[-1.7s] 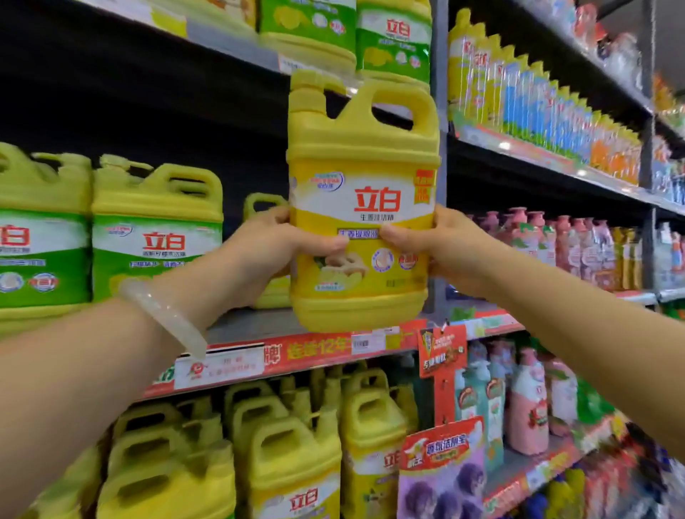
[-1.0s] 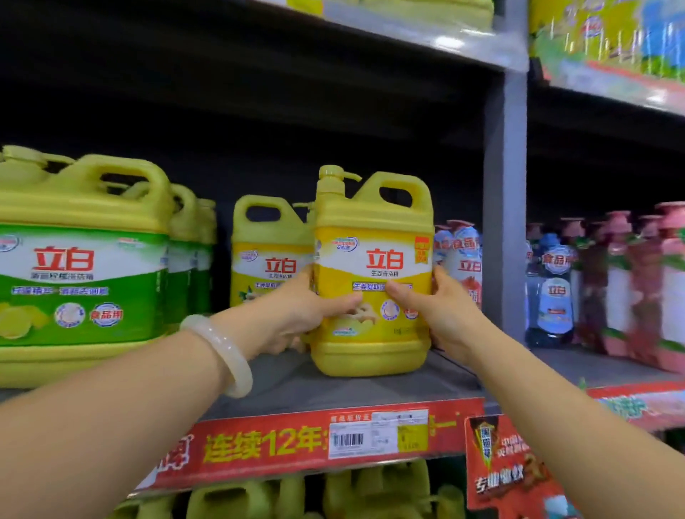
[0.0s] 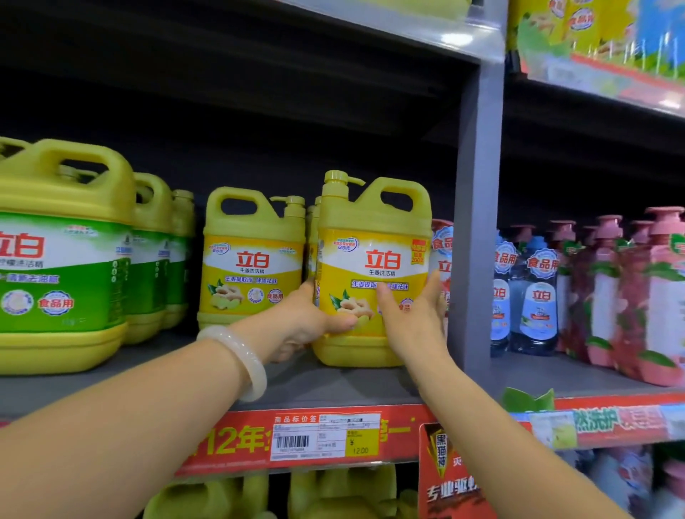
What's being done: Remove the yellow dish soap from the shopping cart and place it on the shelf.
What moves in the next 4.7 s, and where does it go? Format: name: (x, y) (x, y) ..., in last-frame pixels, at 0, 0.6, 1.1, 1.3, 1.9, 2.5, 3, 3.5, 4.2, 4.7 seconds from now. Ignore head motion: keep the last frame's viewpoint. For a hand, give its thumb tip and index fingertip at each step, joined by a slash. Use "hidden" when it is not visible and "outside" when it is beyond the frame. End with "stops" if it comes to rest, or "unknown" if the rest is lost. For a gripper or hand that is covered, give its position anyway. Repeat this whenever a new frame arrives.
yellow ginger dish soap jug: (372, 272) (346, 276) stops
left hand: (362, 325)/(335, 288) outside unknown
right hand: (380, 280)/(431, 257) outside unknown

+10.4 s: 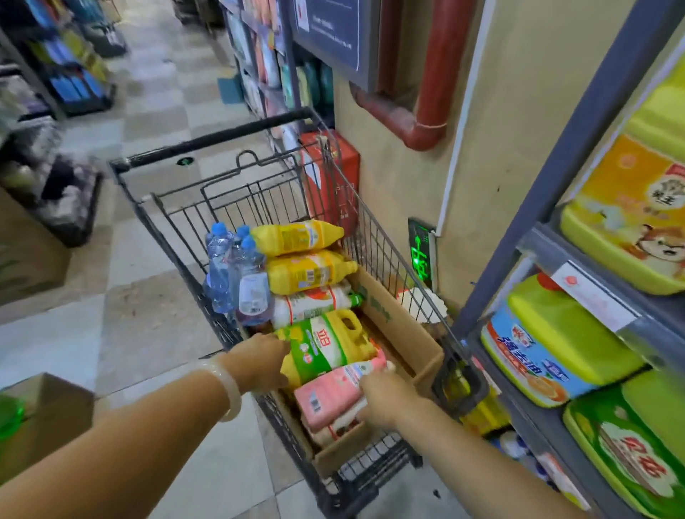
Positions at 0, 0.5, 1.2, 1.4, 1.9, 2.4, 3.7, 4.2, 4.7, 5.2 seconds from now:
green-label lemon dish soap jug: (323, 346) (318, 347) (322, 362) (323, 361) (365, 289) (480, 267) hidden hidden hidden hidden
left hand: (286, 375)/(283, 351) (293, 334)/(291, 324) (312, 354)/(299, 342) (314, 350)/(308, 335) (334, 293)/(347, 277) (387, 319)/(433, 261) unknown
right hand: (358, 406)/(366, 389) (311, 356)/(330, 352) (316, 344)/(321, 358) (314, 344)/(321, 353) (354, 301)/(363, 300) (449, 319)/(490, 294) unknown

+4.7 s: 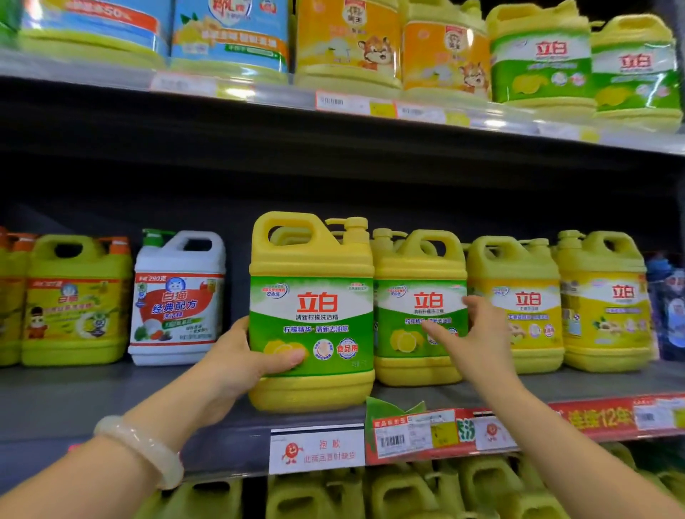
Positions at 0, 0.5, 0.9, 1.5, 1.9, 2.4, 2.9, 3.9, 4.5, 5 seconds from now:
green-label lemon dish soap jug: (311, 315) (325, 315) (325, 315) (326, 314) (325, 314) (379, 313) (379, 308) (382, 302) stops
green-label lemon dish soap jug: (420, 308) (423, 308) (422, 307) (420, 307) (419, 306) (449, 303) stops
left hand: (316, 361)/(291, 324) (327, 366)/(297, 317) (332, 363)/(300, 317) (327, 366)/(300, 316) (330, 364)/(298, 317) (380, 351)/(340, 319) (381, 350)/(333, 324) outside/(242, 425) unknown
right hand: (421, 323)/(459, 297) (416, 340)/(427, 321) (412, 337)/(436, 319) (413, 335)/(440, 318) (413, 335)/(442, 322) (440, 298)/(452, 297) (402, 346)/(423, 319) (271, 493)/(282, 434) unknown

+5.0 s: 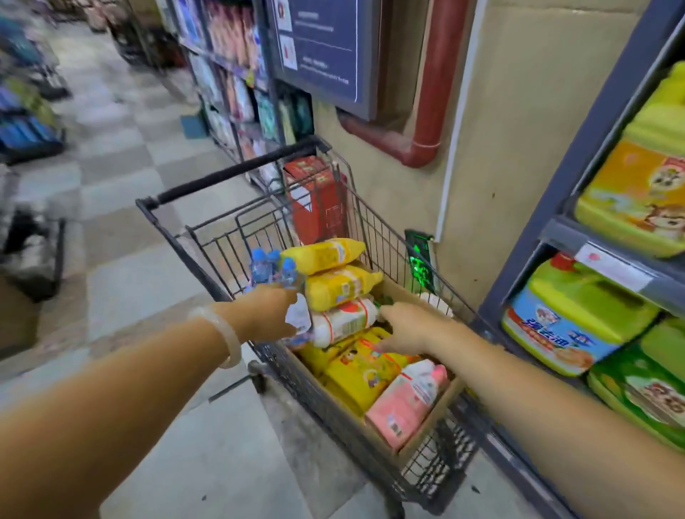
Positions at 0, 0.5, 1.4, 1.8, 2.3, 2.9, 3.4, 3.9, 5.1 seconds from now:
yellow ginger dish soap jug: (320, 255) (320, 255) (325, 265) (352, 260) (447, 249) hidden hidden hidden hidden
left hand: (299, 318)/(294, 299) (299, 247)/(300, 237) (318, 244)/(303, 251) (342, 242)/(343, 259) (416, 248)/(429, 237) unknown
right hand: (370, 345)/(377, 318) (351, 299)/(359, 289) (320, 244)/(340, 262) (347, 246)/(365, 257) (430, 254)/(465, 256) unknown

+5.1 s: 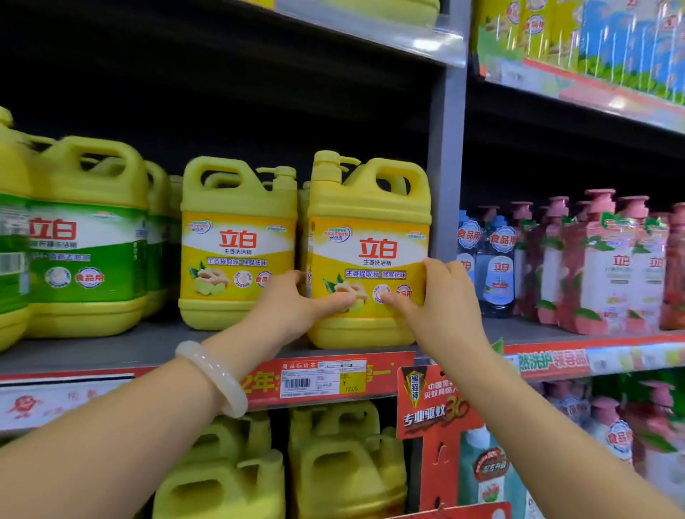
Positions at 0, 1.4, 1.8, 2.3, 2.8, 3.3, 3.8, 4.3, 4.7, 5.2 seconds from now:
yellow ginger dish soap jug: (367, 253) hidden hidden hidden hidden hidden hidden hidden (132, 255) (132, 255)

